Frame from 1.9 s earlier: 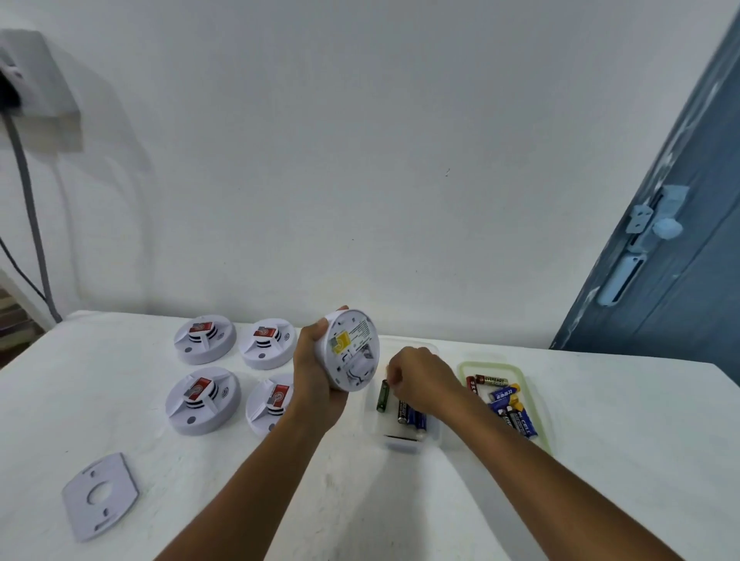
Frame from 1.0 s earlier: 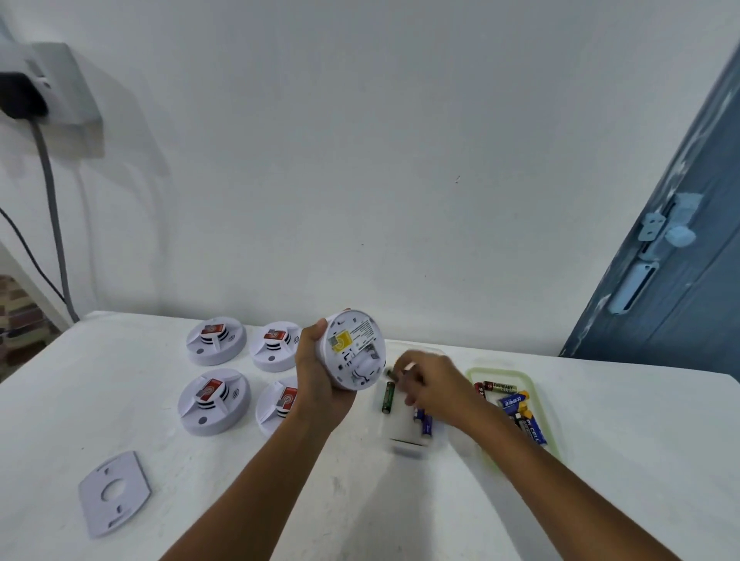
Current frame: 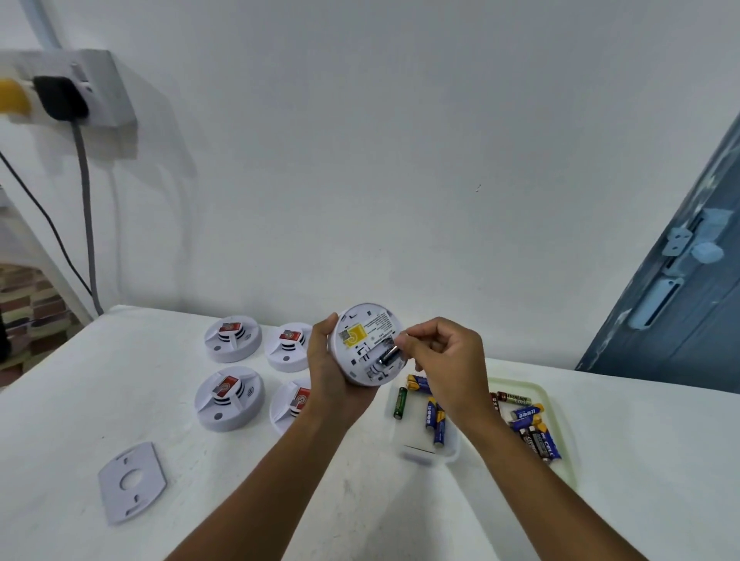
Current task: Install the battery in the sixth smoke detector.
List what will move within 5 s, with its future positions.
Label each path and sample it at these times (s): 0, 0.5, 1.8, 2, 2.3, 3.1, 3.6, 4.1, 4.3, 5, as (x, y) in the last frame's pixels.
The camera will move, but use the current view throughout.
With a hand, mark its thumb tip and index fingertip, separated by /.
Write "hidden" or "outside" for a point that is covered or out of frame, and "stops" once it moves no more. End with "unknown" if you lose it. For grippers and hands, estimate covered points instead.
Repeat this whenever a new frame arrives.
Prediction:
white round smoke detector: (368, 344) (372, 335) (370, 351) (372, 353) (371, 352) (383, 352) (382, 355) (391, 361) (395, 366) (400, 396)
black AA battery: (390, 355) (383, 355) (380, 372) (385, 372) (380, 372) (382, 377) (384, 380) (391, 387) (396, 393) (405, 428)
blue and yellow AA battery: (430, 414) hidden (423, 354) (418, 351) (391, 355) (392, 358) (388, 364) (395, 372) (402, 377) (407, 419)
left hand: (342, 317)/(378, 312) (343, 309)/(379, 304) (345, 325)/(379, 322) (350, 324)/(383, 327) (349, 323)/(381, 326) (358, 326)/(397, 325) (357, 324)/(399, 327) (365, 326)/(408, 334) (371, 330)/(415, 340) (371, 358)/(419, 363)
right hand: (396, 339)/(402, 340) (410, 361)/(399, 333) (395, 362)/(411, 356) (399, 350)/(397, 347) (389, 361)/(398, 352) (375, 371)/(418, 318) (385, 379)/(397, 328) (395, 384)/(407, 339) (402, 381)/(414, 344) (409, 401)/(414, 361)

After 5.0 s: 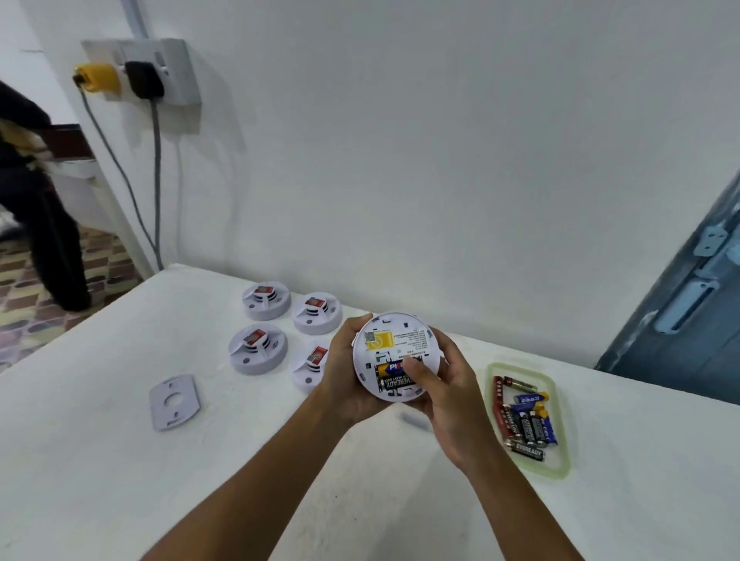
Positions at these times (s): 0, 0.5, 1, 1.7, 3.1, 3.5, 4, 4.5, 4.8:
white round smoke detector: (395, 356) (121, 349) (90, 358) (108, 363) (135, 395) (130, 396) (140, 353) (153, 347) (145, 346)
white mounting plate: (175, 401) (175, 401) (157, 397) (137, 363) (136, 394) (136, 393) (143, 351) (149, 344) (147, 344)
black AA battery: (395, 382) (135, 365) (101, 373) (115, 387) hidden hidden hidden hidden hidden
blue and yellow AA battery: (393, 369) (129, 355) (98, 364) (110, 376) hidden hidden hidden hidden hidden
left hand: (373, 321)/(415, 329) (94, 324)/(152, 318) (57, 334)/(118, 329) (91, 338)/(130, 335) (117, 374)/(154, 365) (112, 375)/(150, 368) (115, 338)/(151, 327) (124, 336)/(165, 325) (123, 337)/(157, 325)
right hand: (403, 361)/(413, 329) (177, 378)/(187, 377) (130, 419)/(174, 377) (109, 379)/(147, 339) (106, 414)/(151, 372) (107, 409)/(146, 373) (123, 360)/(149, 339) (134, 349)/(151, 329) (129, 346)/(152, 328)

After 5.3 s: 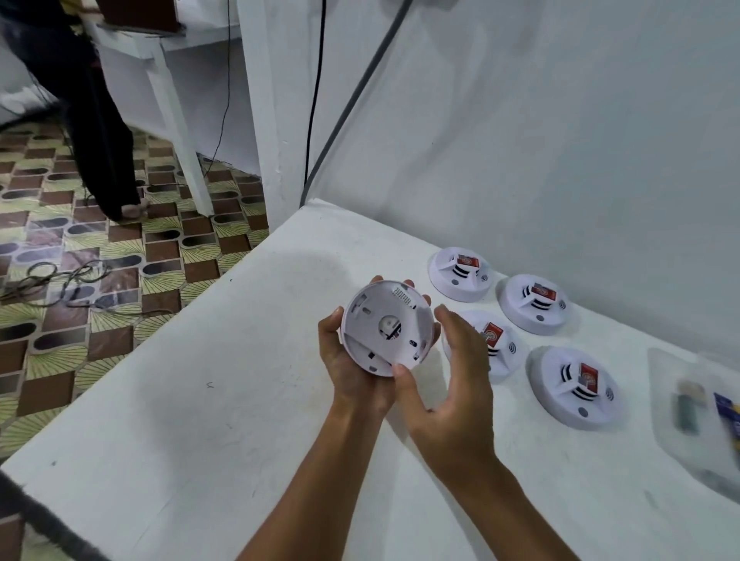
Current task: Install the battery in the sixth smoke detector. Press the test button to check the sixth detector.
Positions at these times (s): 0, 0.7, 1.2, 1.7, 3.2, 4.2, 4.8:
white round smoke detector: (387, 329) (375, 321) (363, 323) (362, 320) (377, 334) (627, 414) (620, 412)
white mounting plate: (388, 329) (382, 322) (369, 325) (369, 322) (379, 332) hidden hidden
left hand: (351, 308)/(390, 286) (344, 305)/(375, 286) (332, 312)/(367, 292) (341, 309)/(367, 287) (349, 311)/(384, 284) (602, 395)/(609, 369) (598, 387)/(600, 363)
right hand: (402, 359)/(437, 306) (364, 344)/(386, 292) (347, 343)/(377, 295) (342, 333)/(378, 295) (379, 360)/(407, 326) (622, 463)/(602, 372) (616, 455)/(597, 367)

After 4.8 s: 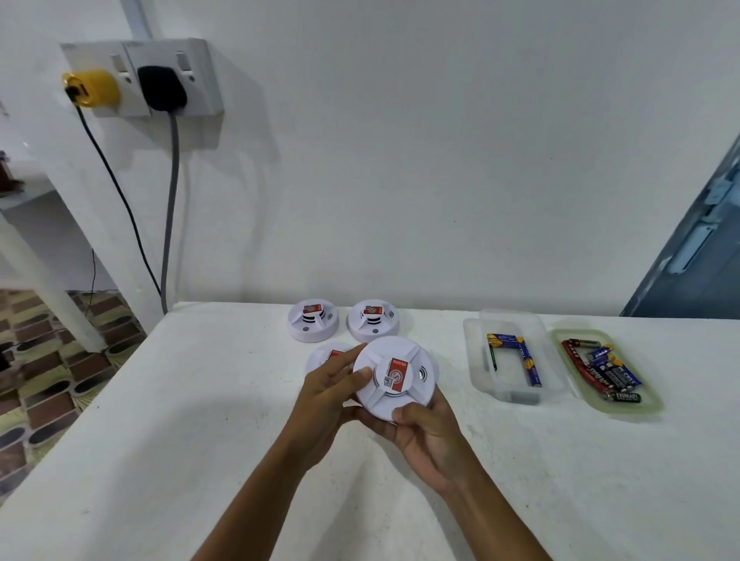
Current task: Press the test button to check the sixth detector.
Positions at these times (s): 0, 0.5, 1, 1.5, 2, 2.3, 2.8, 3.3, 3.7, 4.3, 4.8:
white round smoke detector: (394, 377) (396, 381) (395, 381) (391, 382) (390, 383) (389, 383) (389, 387) stops
left hand: (370, 367)/(379, 349) (375, 368)/(379, 352) (370, 371)/(376, 352) (366, 373)/(372, 353) (366, 374)/(371, 354) (365, 374)/(372, 354) (365, 378)/(371, 356) stops
right hand: (385, 407)/(384, 353) (387, 413)/(387, 358) (385, 411)/(386, 357) (381, 408)/(383, 356) (382, 412)/(383, 356) (393, 408)/(381, 359) (380, 413)/(384, 361) (380, 418)/(384, 364) (378, 421)/(383, 366) (427, 383)/(377, 367) (419, 378)/(377, 370)

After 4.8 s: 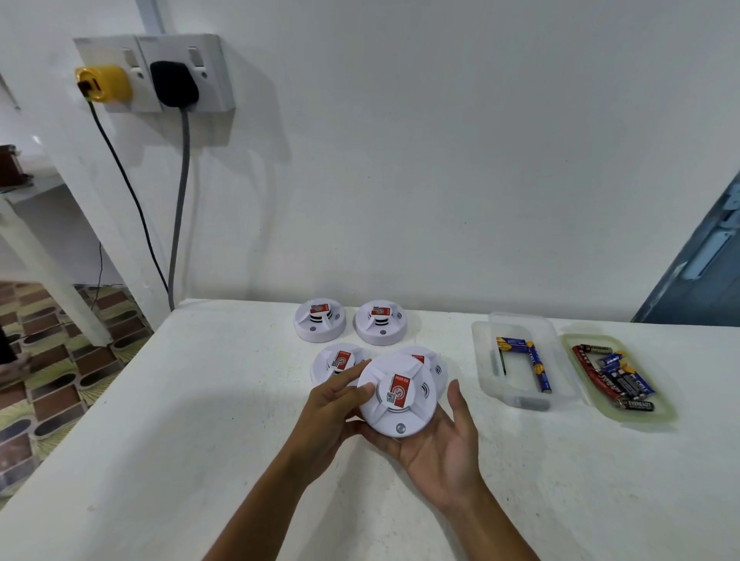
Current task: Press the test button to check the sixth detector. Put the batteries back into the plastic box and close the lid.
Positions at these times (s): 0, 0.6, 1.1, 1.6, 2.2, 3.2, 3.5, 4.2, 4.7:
white round smoke detector: (398, 394) (398, 393) (398, 393) (398, 395) (400, 399) (413, 401) (422, 389) (436, 327) (432, 329)
left hand: (374, 385)/(382, 364) (375, 384)/(383, 363) (374, 385)/(382, 364) (375, 385)/(382, 365) (378, 390)/(384, 370) (392, 390)/(399, 369) (393, 371)/(406, 355) (393, 334)/(392, 304) (400, 326)/(398, 300)
right hand: (429, 382)/(386, 373) (432, 384)/(384, 367) (433, 385)/(386, 366) (433, 388)/(386, 371) (433, 394)/(389, 376) (444, 392)/(402, 378) (417, 401)/(441, 353) (427, 344)/(434, 317) (450, 311)/(458, 281)

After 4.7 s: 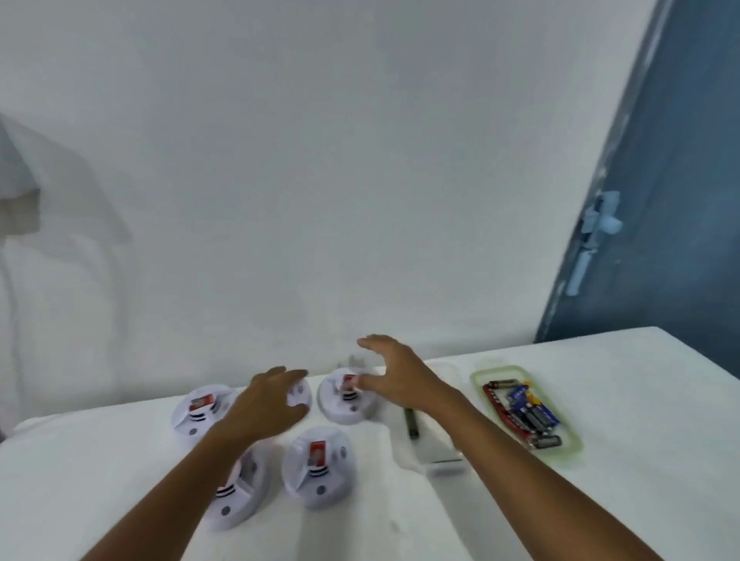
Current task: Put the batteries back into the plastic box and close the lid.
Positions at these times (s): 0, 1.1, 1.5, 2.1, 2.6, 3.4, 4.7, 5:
bunch of red and black batteries: (532, 435) (532, 433) (532, 426) (443, 440) (447, 448) stops
bunch of black batteries: (534, 420) (534, 420) (534, 420) (534, 420) (534, 420) (541, 421) (498, 405) (476, 408)
bunch of blue and yellow batteries: (531, 404) (531, 404) (531, 404) (531, 404) (527, 401) hidden (531, 421) (529, 418)
left hand: (306, 404)/(304, 370) (518, 426)/(521, 417) (520, 417)/(508, 414) (437, 433)/(419, 421) (523, 410)/(517, 384) (547, 427)/(533, 413) (504, 413)/(486, 407) (478, 417)/(467, 414)
right hand: (353, 382)/(361, 342) (561, 433)/(558, 427) (563, 421)/(561, 417) (458, 397)/(456, 396) (546, 390)/(540, 387) (559, 429)/(533, 404) (540, 426)/(538, 415) (536, 414)/(534, 409)

